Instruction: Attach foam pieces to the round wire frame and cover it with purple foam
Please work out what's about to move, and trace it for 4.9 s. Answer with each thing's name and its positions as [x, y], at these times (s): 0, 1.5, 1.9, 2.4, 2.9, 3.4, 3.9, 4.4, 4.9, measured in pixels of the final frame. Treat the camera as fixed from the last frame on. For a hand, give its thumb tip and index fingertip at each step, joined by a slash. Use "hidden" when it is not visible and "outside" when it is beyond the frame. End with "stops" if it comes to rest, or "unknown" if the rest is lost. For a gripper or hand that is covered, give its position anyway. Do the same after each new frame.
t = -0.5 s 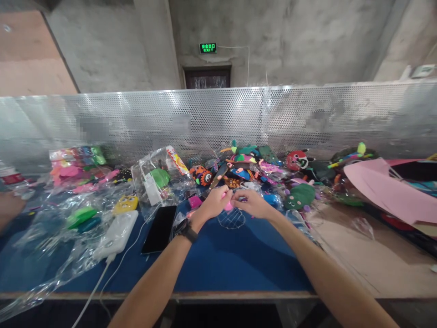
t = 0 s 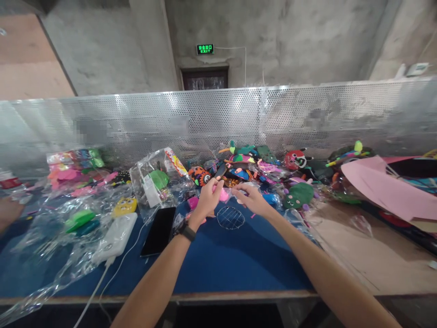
clear packet of pink foam clay: [225, 195] [229, 201] stops
left hand: [222, 181]/[220, 190] [227, 191]/[225, 194] [233, 198]/[230, 208] [231, 200]/[229, 208] [232, 201]/[229, 209] [228, 204]/[226, 209] stops
right hand: [233, 191]/[233, 195] [232, 200]/[233, 208] [232, 205]/[233, 211] [227, 207]/[233, 212] [228, 208]/[232, 214] [233, 209]/[231, 213] stops

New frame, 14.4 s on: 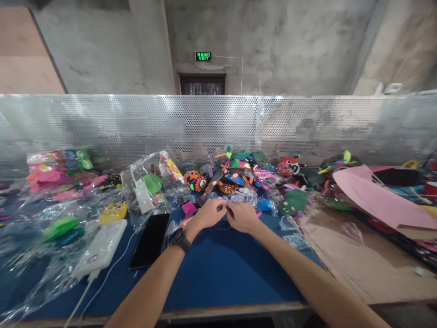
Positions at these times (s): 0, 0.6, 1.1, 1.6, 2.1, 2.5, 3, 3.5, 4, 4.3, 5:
left hand: [224, 207]/[221, 213] [223, 206]/[224, 213] [224, 204]/[221, 214] [226, 208]/[224, 216] [225, 209]/[221, 218] [224, 204]/[220, 214] [228, 206]/[227, 199] [229, 208]/[226, 203] [227, 210]/[219, 200] [224, 205]/[222, 202] [229, 207]/[230, 206]
right hand: [229, 211]/[229, 211] [227, 208]/[225, 209] [227, 208]/[227, 211] [229, 208]/[231, 213] [229, 209]/[227, 212] [231, 200]/[234, 207] [233, 198]/[231, 203] [231, 200]/[230, 200] [230, 195]/[229, 202] [228, 197]/[228, 202] [229, 203]/[232, 205]

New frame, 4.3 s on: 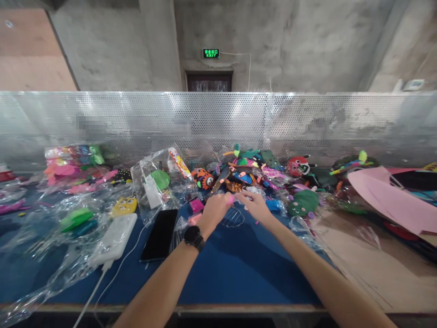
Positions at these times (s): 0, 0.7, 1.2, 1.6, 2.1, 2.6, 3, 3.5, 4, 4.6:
left hand: [233, 202]/[230, 200] [238, 204]/[238, 204] [238, 202]/[236, 201] [241, 202]/[236, 200] [231, 189]/[232, 199] [230, 189]/[229, 202] [230, 191]/[230, 202] [230, 191]/[229, 200] [230, 192]/[229, 201] [232, 194]/[230, 204]

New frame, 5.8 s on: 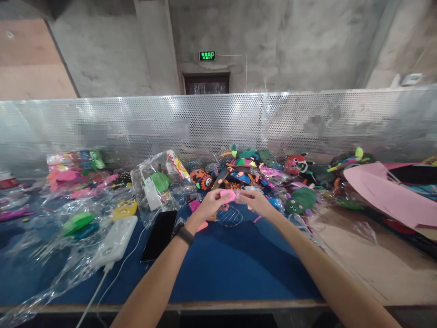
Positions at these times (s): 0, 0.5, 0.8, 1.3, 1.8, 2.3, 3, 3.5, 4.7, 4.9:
clear packet of pink foam clay: [228, 195] [230, 196] [229, 197] [235, 205] [233, 243] [237, 238] stops
small piece of pink foam clay: hidden hidden hidden [248, 192] [263, 192] [236, 189] [237, 193] [236, 196] stops
left hand: [232, 195]/[233, 193] [235, 198]/[234, 195] [238, 199]/[237, 197] [239, 209]/[239, 209] [240, 245]/[227, 246] [242, 202]/[236, 185] [232, 192]/[233, 197] [240, 201]/[240, 196] [237, 199]/[238, 193] [233, 198]/[235, 197]
right hand: [238, 196]/[234, 195] [237, 200]/[233, 198] [235, 198]/[237, 204] [251, 180]/[252, 191] [264, 174]/[260, 182] [244, 192]/[241, 193] [235, 197]/[240, 205] [238, 206]/[234, 206] [240, 195]/[240, 207] [234, 200]/[238, 208]

